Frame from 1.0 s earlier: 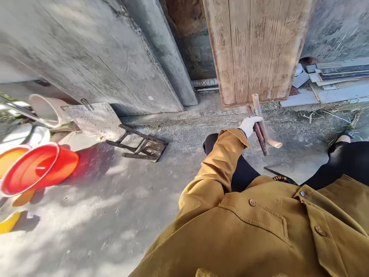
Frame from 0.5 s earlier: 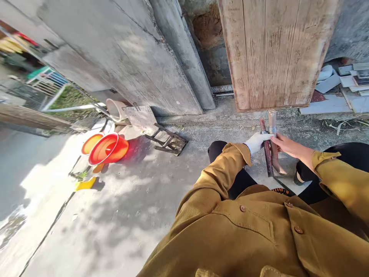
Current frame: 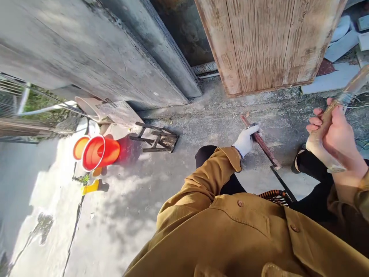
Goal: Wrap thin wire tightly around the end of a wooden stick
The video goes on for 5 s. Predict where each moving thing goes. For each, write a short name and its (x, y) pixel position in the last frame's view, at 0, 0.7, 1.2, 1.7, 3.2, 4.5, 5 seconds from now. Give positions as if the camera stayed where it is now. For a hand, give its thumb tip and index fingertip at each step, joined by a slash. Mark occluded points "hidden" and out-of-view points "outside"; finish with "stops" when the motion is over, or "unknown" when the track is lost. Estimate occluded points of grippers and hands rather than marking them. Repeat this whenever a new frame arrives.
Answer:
bent wooden stick with wire wrapping: (330, 117) (323, 123) (293, 134) (291, 132) (289, 125) hidden (295, 111)
reddish-brown wire spool stick: (261, 142) hidden hidden (264, 175) stops
right hand: (330, 103)/(327, 105) (325, 105)/(319, 112) (283, 123)/(283, 128) (276, 114)/(276, 119) (281, 124)/(277, 124) unknown

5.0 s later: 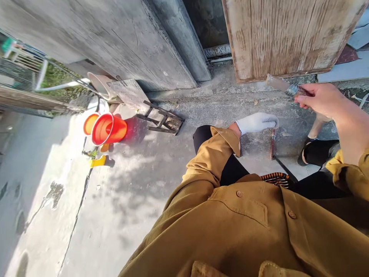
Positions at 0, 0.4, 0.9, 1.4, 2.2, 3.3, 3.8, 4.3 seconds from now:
bent wooden stick with wire wrapping: (306, 94) (311, 93) (319, 92) (290, 129) (291, 116) hidden (313, 96) (295, 110)
left hand: (275, 124)/(276, 129) (268, 120)/(270, 122) (277, 122)/(278, 126) (268, 117)/(271, 119) (274, 122)/(274, 126) (269, 112)/(270, 115) (280, 127)/(275, 130) (265, 105)/(265, 111)

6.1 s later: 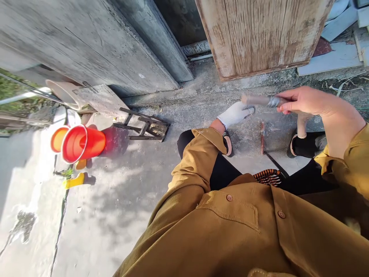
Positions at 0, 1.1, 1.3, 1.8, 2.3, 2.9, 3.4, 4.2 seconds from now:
bent wooden stick with wire wrapping: (287, 103) (286, 101) (290, 92) (275, 125) (296, 86) (290, 70) (274, 112) (276, 94)
left hand: (254, 112)/(255, 116) (253, 112)/(255, 116) (259, 117)/(260, 121) (255, 116)/(258, 119) (263, 124)/(264, 128) (258, 97)/(259, 103) (253, 106)/(253, 110) (255, 109)/(256, 115)
right hand: (278, 112)/(274, 110) (274, 111)/(272, 111) (279, 92)/(279, 95) (276, 133)/(269, 132) (287, 88)/(287, 92) (279, 81)/(280, 82) (271, 122)/(270, 120) (271, 99)/(275, 101)

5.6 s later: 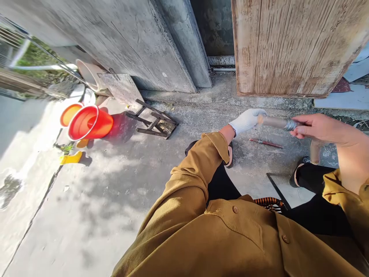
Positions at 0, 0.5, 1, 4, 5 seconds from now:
bent wooden stick with wire wrapping: (301, 126) (298, 123) hidden (298, 138) (302, 124)
left hand: (266, 120)/(266, 124) (274, 145)/(270, 148) (271, 127)/(270, 130) unknown
right hand: (288, 136)/(288, 137) (286, 123)/(296, 125) unknown

